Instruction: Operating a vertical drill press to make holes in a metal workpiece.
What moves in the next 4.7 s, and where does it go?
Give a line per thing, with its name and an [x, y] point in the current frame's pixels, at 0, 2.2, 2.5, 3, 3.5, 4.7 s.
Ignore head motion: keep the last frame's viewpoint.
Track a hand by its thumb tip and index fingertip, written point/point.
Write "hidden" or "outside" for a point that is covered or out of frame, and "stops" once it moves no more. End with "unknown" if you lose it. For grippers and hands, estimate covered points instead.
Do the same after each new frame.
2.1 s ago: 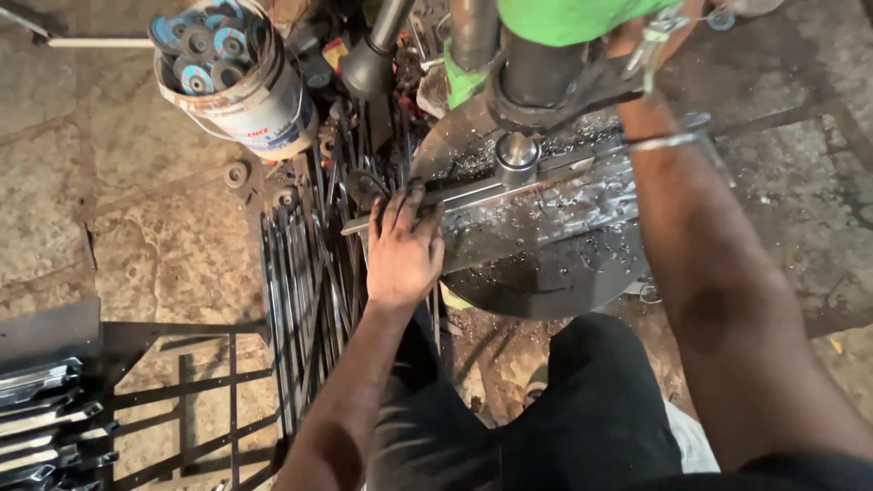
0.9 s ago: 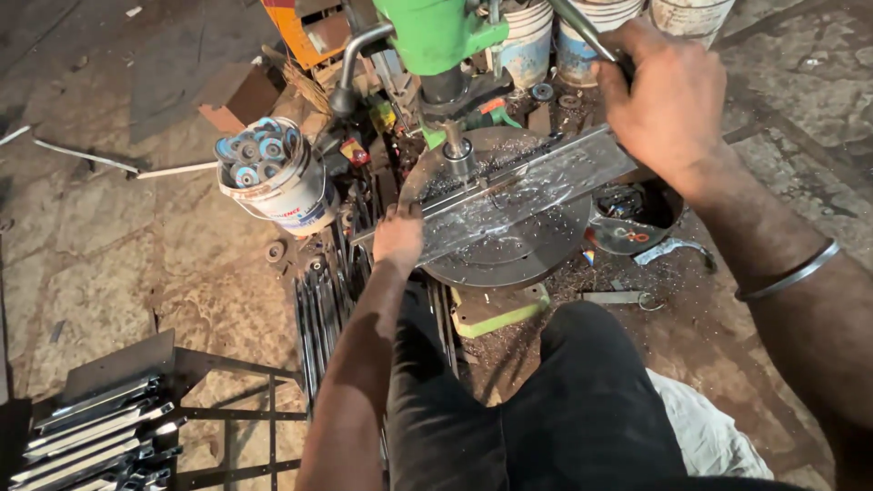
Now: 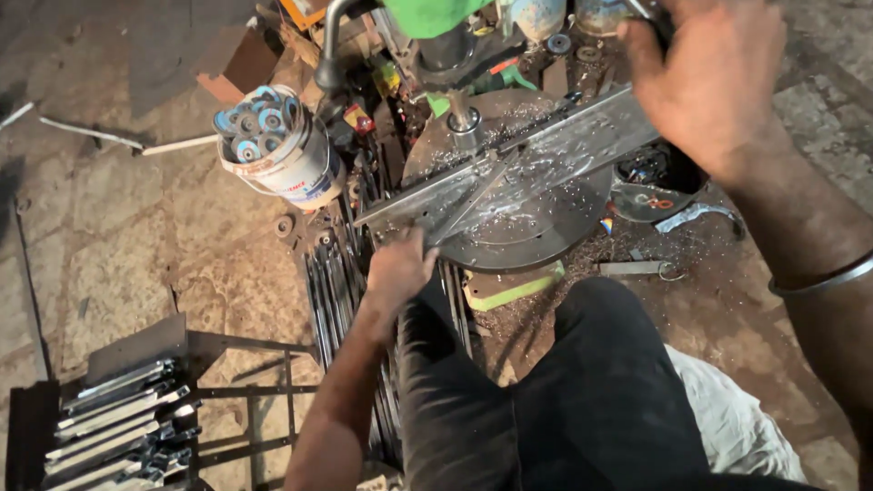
drill press feed handle: [648, 16] [722, 4] [722, 10] [674, 37] [623, 43] [626, 44]
narrow metal bar: [461, 213] [430, 191] [427, 192] [425, 194] stops
left hand: [437, 252]/[420, 229] [408, 209]/[411, 204] [413, 214]/[405, 202] stops
right hand: [641, 39]/[644, 12] [703, 39]/[699, 25] [678, 27]/[685, 40] [653, 62]/[656, 47] [616, 47]/[636, 48] [604, 78]/[627, 83]

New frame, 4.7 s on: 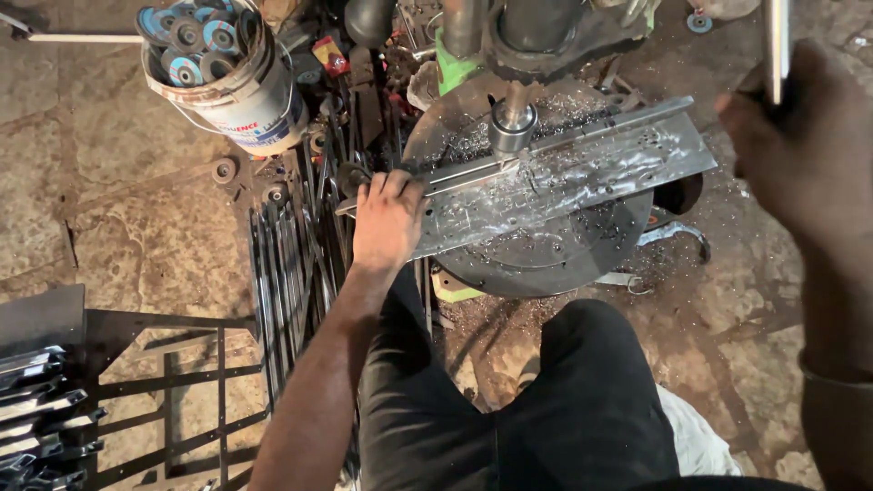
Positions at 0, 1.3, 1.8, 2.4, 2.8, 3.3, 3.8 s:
drill press feed handle: [777, 57] [756, 53] [746, 51] [636, 16] [637, 35] [641, 37] [687, 17]
left hand: [426, 202]/[421, 182] [428, 202]/[411, 183] [442, 193]/[416, 140] [442, 191]/[418, 142] [445, 186]/[419, 139] [448, 185]/[423, 136] [443, 191]/[422, 143]
right hand: [730, 92]/[760, 106] [725, 93]/[741, 105] [724, 91]/[738, 95] [612, 25]/[628, 29] [609, 42]/[624, 44] [606, 36]/[623, 35] [648, 55]/[670, 56]

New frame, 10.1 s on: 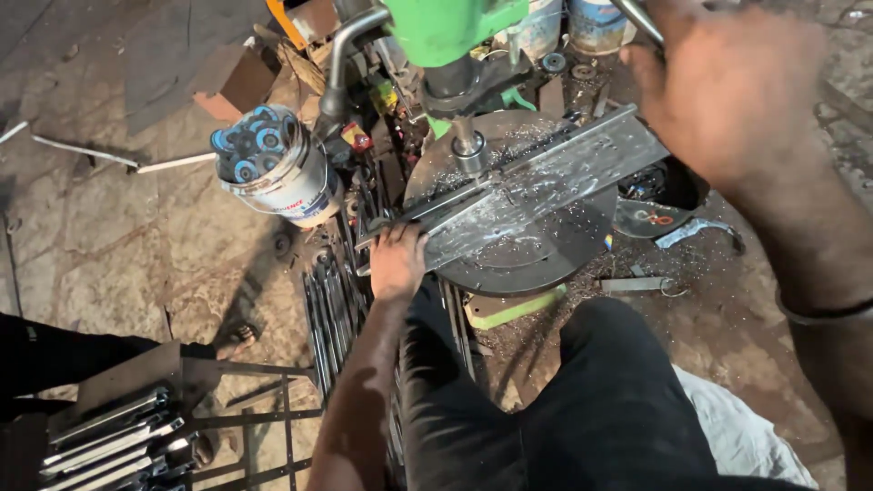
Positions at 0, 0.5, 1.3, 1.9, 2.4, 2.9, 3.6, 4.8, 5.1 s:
drill press feed handle: [641, 22] [651, 44] [676, 95] [671, 103] [668, 94] [667, 88] [643, 97] [599, 82] [564, 78]
left hand: [427, 238]/[419, 229] [432, 236]/[417, 224] [425, 242]/[426, 225] [428, 240]/[428, 224] [426, 242]/[425, 227] [423, 241]/[423, 230] [431, 233]/[410, 199] [413, 225]/[396, 203] [405, 235]/[388, 213]
right hand: [643, 56]/[664, 11] [647, 74]/[672, 46] [640, 96]/[654, 92] [627, 95]/[643, 95] unknown

